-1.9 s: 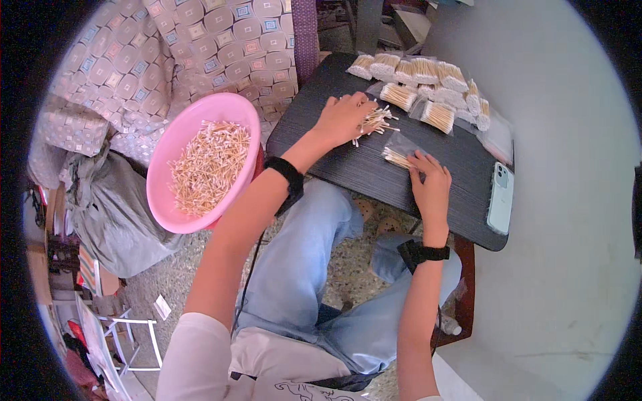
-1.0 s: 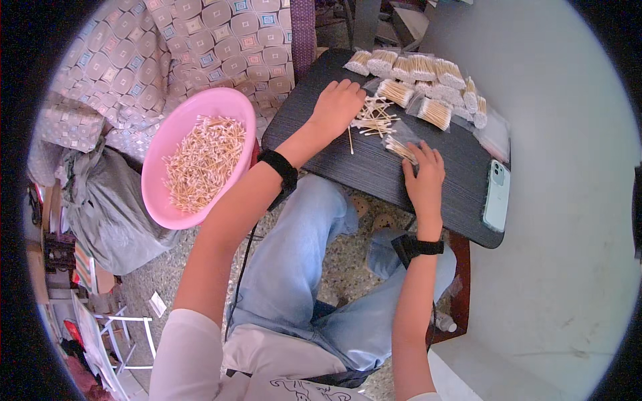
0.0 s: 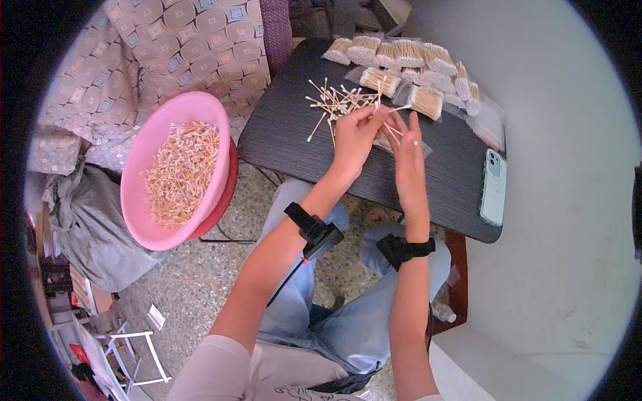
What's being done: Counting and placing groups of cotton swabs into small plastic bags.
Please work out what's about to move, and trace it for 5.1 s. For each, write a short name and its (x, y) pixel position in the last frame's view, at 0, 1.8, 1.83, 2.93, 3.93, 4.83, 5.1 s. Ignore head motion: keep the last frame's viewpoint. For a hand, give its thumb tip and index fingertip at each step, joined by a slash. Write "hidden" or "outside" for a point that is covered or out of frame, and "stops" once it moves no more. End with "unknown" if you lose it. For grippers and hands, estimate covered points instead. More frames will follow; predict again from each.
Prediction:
small clear plastic bag of cotton swabs: (389, 144) (389, 144) (389, 144) (404, 144) (403, 152) stops
small bunch of cotton swabs: (386, 115) (406, 149) (408, 150) (441, 180) (422, 167) (418, 163) hidden
left hand: (385, 108)/(391, 114) (411, 160)/(409, 142) (411, 161)/(407, 140) (419, 172)/(413, 158) (420, 164)/(418, 159) (416, 157)/(414, 153) (417, 158)/(415, 153)
right hand: (403, 132)/(413, 113) (413, 140)/(413, 126) (413, 142)/(414, 127) (449, 184)/(447, 184) (423, 167)/(425, 167) (425, 167)/(427, 162) (422, 163)/(423, 158)

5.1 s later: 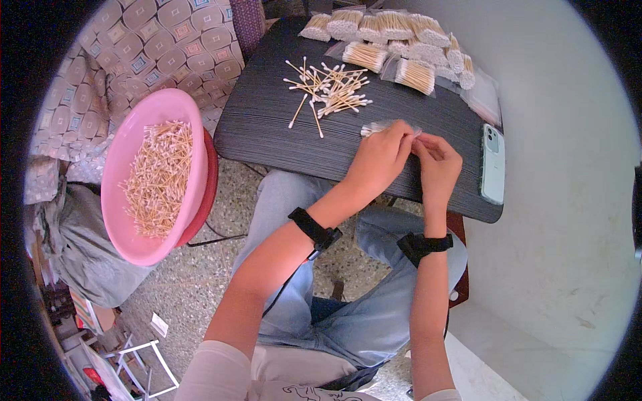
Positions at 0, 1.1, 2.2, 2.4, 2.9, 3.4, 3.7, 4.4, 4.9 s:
small clear plastic bag of cotton swabs: (392, 131) (415, 139) (405, 131) (402, 126) (392, 134) (373, 137) stops
small bunch of cotton swabs: hidden hidden hidden hidden hidden (340, 86) (340, 86) (364, 78) (392, 97)
left hand: (410, 137)/(408, 132) (409, 126)/(409, 123) (396, 113)/(391, 98) (390, 109)/(388, 98) (381, 115)/(384, 98) (340, 99)/(346, 82) (343, 95)/(345, 85) (358, 82)/(361, 75) (385, 105)/(392, 102)
right hand: (415, 142)/(416, 136) (434, 137)/(425, 130) (429, 135)/(425, 127) (425, 135)/(418, 126) (412, 139)/(416, 130) (376, 119)/(376, 100) (376, 117)/(375, 104) (371, 97)/(385, 71) (396, 100)/(412, 74)

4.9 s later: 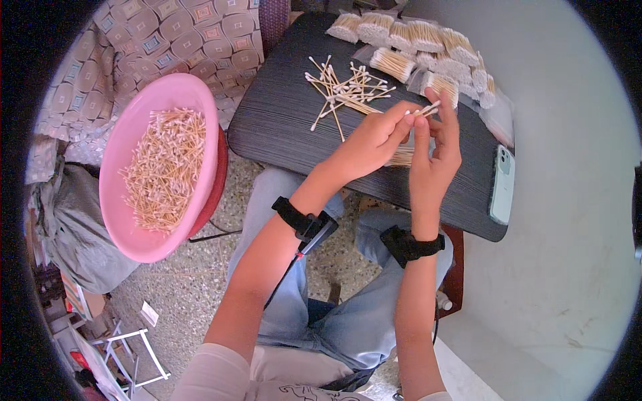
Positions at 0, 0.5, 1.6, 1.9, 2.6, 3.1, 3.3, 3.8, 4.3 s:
small clear plastic bag of cotton swabs: (405, 154) (405, 154) (405, 154) (405, 154) (420, 160) (427, 165) (425, 165) (422, 163) (406, 152)
small bunch of cotton swabs: (421, 112) (415, 139) (422, 166) (434, 162) (451, 170) (441, 174) (435, 169) (432, 165) (428, 157)
left hand: (413, 119)/(419, 116) (410, 113)/(425, 106) (432, 135)/(432, 141) (434, 138)/(434, 131) (431, 157)/(428, 153) (432, 158)/(431, 155) (434, 161)/(433, 158) (431, 160)/(431, 156) (428, 153)/(426, 149)
right hand: (427, 117)/(445, 93) (416, 145)/(417, 125) (427, 172)/(424, 165) (438, 177)/(435, 166) (462, 174)/(450, 179) (450, 176)/(441, 182) (439, 171)/(435, 172) (441, 165)/(443, 163) (441, 164)/(439, 150)

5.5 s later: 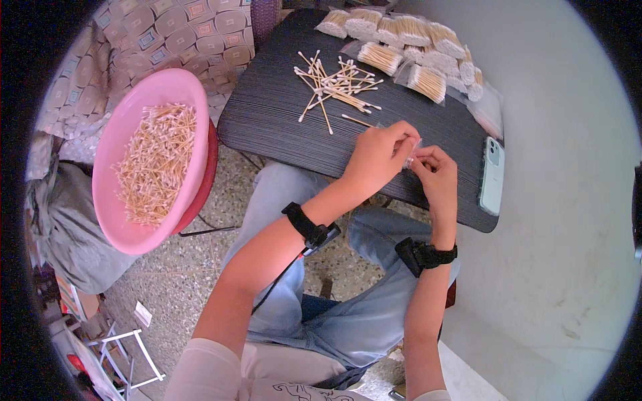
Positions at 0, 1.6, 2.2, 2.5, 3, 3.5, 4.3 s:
small bunch of cotton swabs: hidden (341, 79) (353, 80) (374, 66) (406, 76) (433, 93) (384, 78)
left hand: (410, 142)/(413, 137) (322, 84)/(327, 63) (325, 85)/(332, 75) (335, 89)/(340, 78) (406, 87)/(387, 55) (431, 102)/(429, 90) (375, 59)/(394, 76)
right hand: (409, 158)/(411, 154) (360, 100)/(353, 77) (365, 83)/(362, 82) (384, 72)/(377, 65) (416, 81)/(414, 74) (432, 105)/(431, 93) (432, 118)/(433, 101)

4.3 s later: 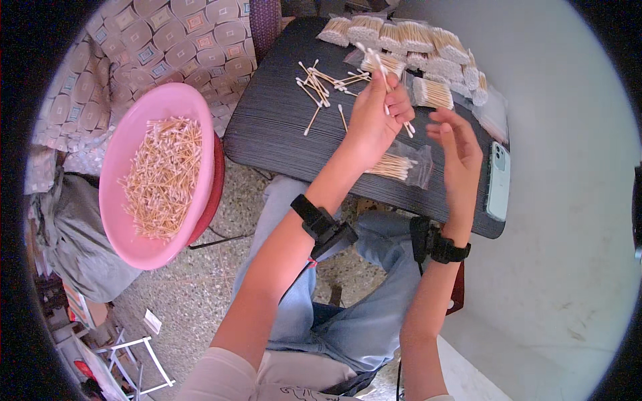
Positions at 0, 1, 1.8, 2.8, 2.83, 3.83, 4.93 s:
small bunch of cotton swabs: (386, 88) (413, 99) (427, 132) (427, 140) (424, 139) (414, 146) (432, 166)
left hand: (377, 68)/(396, 85) (401, 84)/(413, 112) (427, 110)/(432, 145) (433, 122)/(430, 146) (433, 119)/(431, 141) (413, 116)/(421, 109) (427, 187)/(431, 147)
right hand: (436, 127)/(437, 109) (394, 150)/(429, 101) (395, 165)/(444, 102) (438, 133)/(432, 117) (437, 134)/(432, 118) (418, 154)/(417, 151) (441, 167)/(432, 177)

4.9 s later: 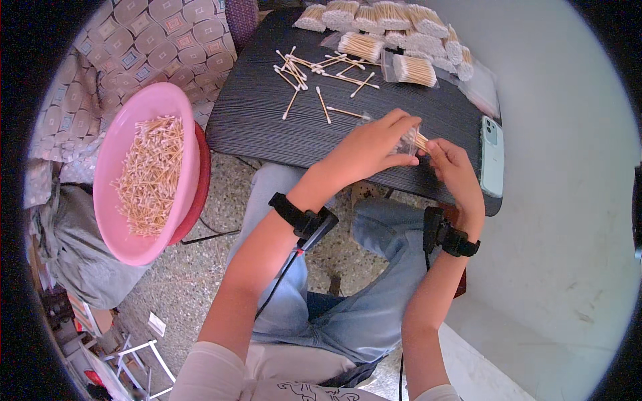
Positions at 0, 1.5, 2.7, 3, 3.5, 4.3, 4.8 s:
small clear plastic bag of cotton swabs: (393, 137) (369, 131) (385, 138) (382, 139) (391, 146) (365, 146) (365, 146)
small bunch of cotton swabs: hidden hidden hidden hidden hidden (341, 81) (354, 91)
left hand: (415, 164)/(416, 123) (405, 127)/(409, 109) (406, 147)/(406, 112) (403, 144)/(405, 130) (403, 151)/(398, 130) (335, 95)/(301, 67) (328, 92)/(338, 60)
right hand: (429, 143)/(422, 155) (406, 124)/(409, 121) (412, 143)/(411, 137) (417, 152)/(415, 141) (435, 120)/(430, 107) (359, 113)/(353, 87) (372, 105)/(368, 83)

